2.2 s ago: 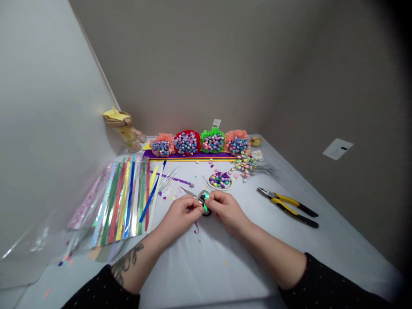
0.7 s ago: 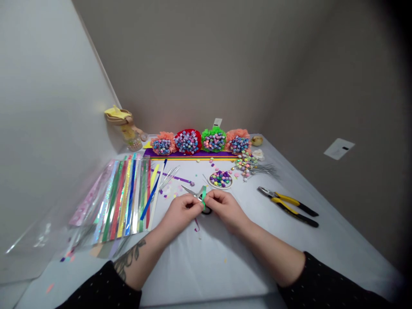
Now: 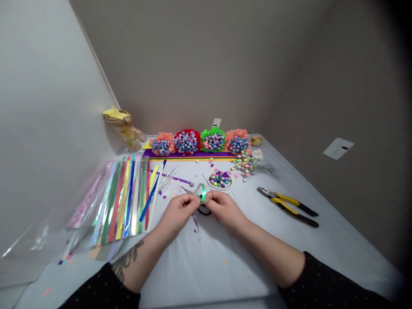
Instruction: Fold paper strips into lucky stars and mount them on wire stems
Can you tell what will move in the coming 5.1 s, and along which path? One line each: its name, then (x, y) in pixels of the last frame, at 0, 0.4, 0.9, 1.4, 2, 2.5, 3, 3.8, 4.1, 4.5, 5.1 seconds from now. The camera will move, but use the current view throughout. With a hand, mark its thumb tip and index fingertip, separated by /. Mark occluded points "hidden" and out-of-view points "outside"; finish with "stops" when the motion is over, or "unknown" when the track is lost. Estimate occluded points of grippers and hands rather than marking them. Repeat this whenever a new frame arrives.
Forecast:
left hand: (201, 201)/(201, 208) (199, 201)/(198, 206) (199, 203)/(201, 206) (201, 200)/(197, 206) (206, 209)/(204, 214) (203, 213)/(203, 215) (204, 212)/(201, 218) (204, 210)/(201, 216) (198, 202)/(197, 210) stops

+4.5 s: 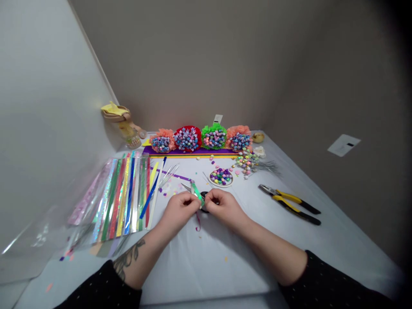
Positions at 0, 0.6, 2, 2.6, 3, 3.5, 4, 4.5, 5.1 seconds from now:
green holographic paper strip: (198, 195) (198, 193) (205, 195) (205, 194) (202, 195) (203, 201) (205, 197) (203, 198) (184, 208)
left hand: (200, 202)/(199, 210) (198, 201)/(199, 208) (203, 202)/(203, 206) (203, 201)/(202, 206) (198, 200)/(202, 203) (199, 202)/(201, 206) (207, 213)/(210, 217) (209, 203)/(203, 201) (201, 199)/(200, 203)
right hand: (208, 204)/(207, 207) (206, 204)/(206, 207) (206, 202)/(208, 203) (205, 201)/(208, 205) (208, 199)/(206, 200) (206, 201)/(205, 203) (209, 193)/(212, 197) (206, 195)/(209, 200) (206, 199)/(208, 202)

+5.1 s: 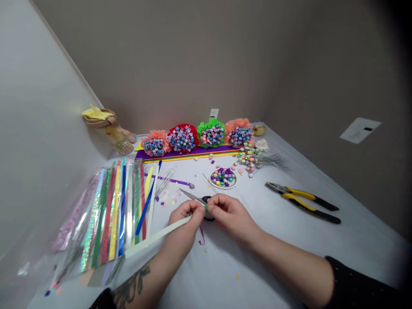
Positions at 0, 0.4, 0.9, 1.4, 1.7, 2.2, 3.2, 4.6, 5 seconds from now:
green holographic paper strip: (183, 221) (185, 222) (185, 224) (190, 222) (199, 231) (211, 218) (225, 250) (210, 213) (227, 234)
left hand: (202, 207)/(201, 212) (203, 207)/(201, 213) (202, 209)/(202, 215) (208, 213)/(210, 210) (211, 209)/(208, 214) (206, 211)/(205, 217) (202, 209)/(203, 218) (206, 213)/(207, 216) (203, 213)/(206, 216)

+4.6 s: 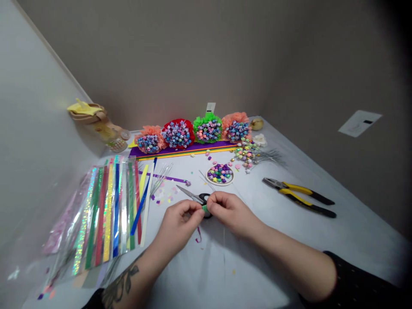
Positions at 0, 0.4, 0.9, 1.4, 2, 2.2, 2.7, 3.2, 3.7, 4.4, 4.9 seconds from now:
green holographic paper strip: (206, 211) (223, 232) (219, 241) (203, 211) (204, 211) (203, 210) (204, 207) (201, 206) (203, 209) (188, 207) (207, 220)
left hand: (202, 211)/(203, 214) (199, 211)/(202, 215) (202, 214)/(203, 216) (199, 211)/(200, 215) (198, 208)/(199, 214) (200, 209)/(200, 216) (202, 210)/(201, 217) (202, 206)/(194, 216) (200, 205)/(193, 216) (201, 208)/(202, 214) (202, 210)/(202, 220)
right hand: (209, 206)/(210, 212) (207, 209)/(209, 213) (209, 210)/(209, 215) (206, 211)/(208, 217) (207, 209)/(209, 217) (207, 209)/(209, 217) (209, 209)/(209, 212) (208, 212)/(206, 212) (207, 210)/(204, 210) (211, 208)/(213, 214) (213, 214)/(212, 218)

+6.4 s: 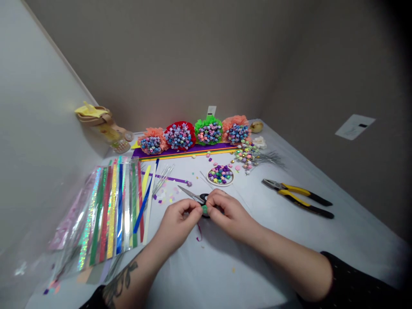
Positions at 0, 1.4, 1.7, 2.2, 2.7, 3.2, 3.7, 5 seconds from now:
green holographic paper strip: (205, 210) (202, 208) (204, 208) (204, 208) (205, 210) (201, 205) (207, 213) (205, 222)
left hand: (200, 209)/(202, 215) (196, 207)/(196, 216) (198, 208)/(199, 215) (200, 210)/(201, 215) (200, 212)/(204, 215) (202, 211)/(201, 220) (203, 213)/(203, 217) (205, 227)/(208, 226)
right hand: (209, 209)/(210, 216) (207, 210)/(205, 211) (210, 208)/(206, 213) (209, 208)/(209, 214) (212, 207)/(214, 207) (210, 209)/(210, 213) (209, 216)/(208, 221) unknown

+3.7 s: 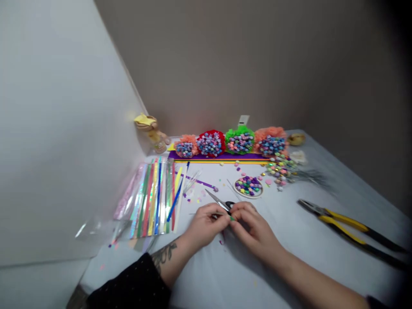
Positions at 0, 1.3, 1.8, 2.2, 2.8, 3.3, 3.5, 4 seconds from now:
green holographic paper strip: (232, 218) (229, 226) (229, 227) (218, 221) (222, 238) (211, 223) (209, 210) (227, 225)
left hand: (229, 217)/(228, 221) (229, 230)/(231, 230) (229, 232)/(232, 233) (212, 240)/(215, 243) (220, 246)/(223, 250) (221, 228)/(220, 224) (222, 217)/(219, 215) (218, 210)/(217, 218)

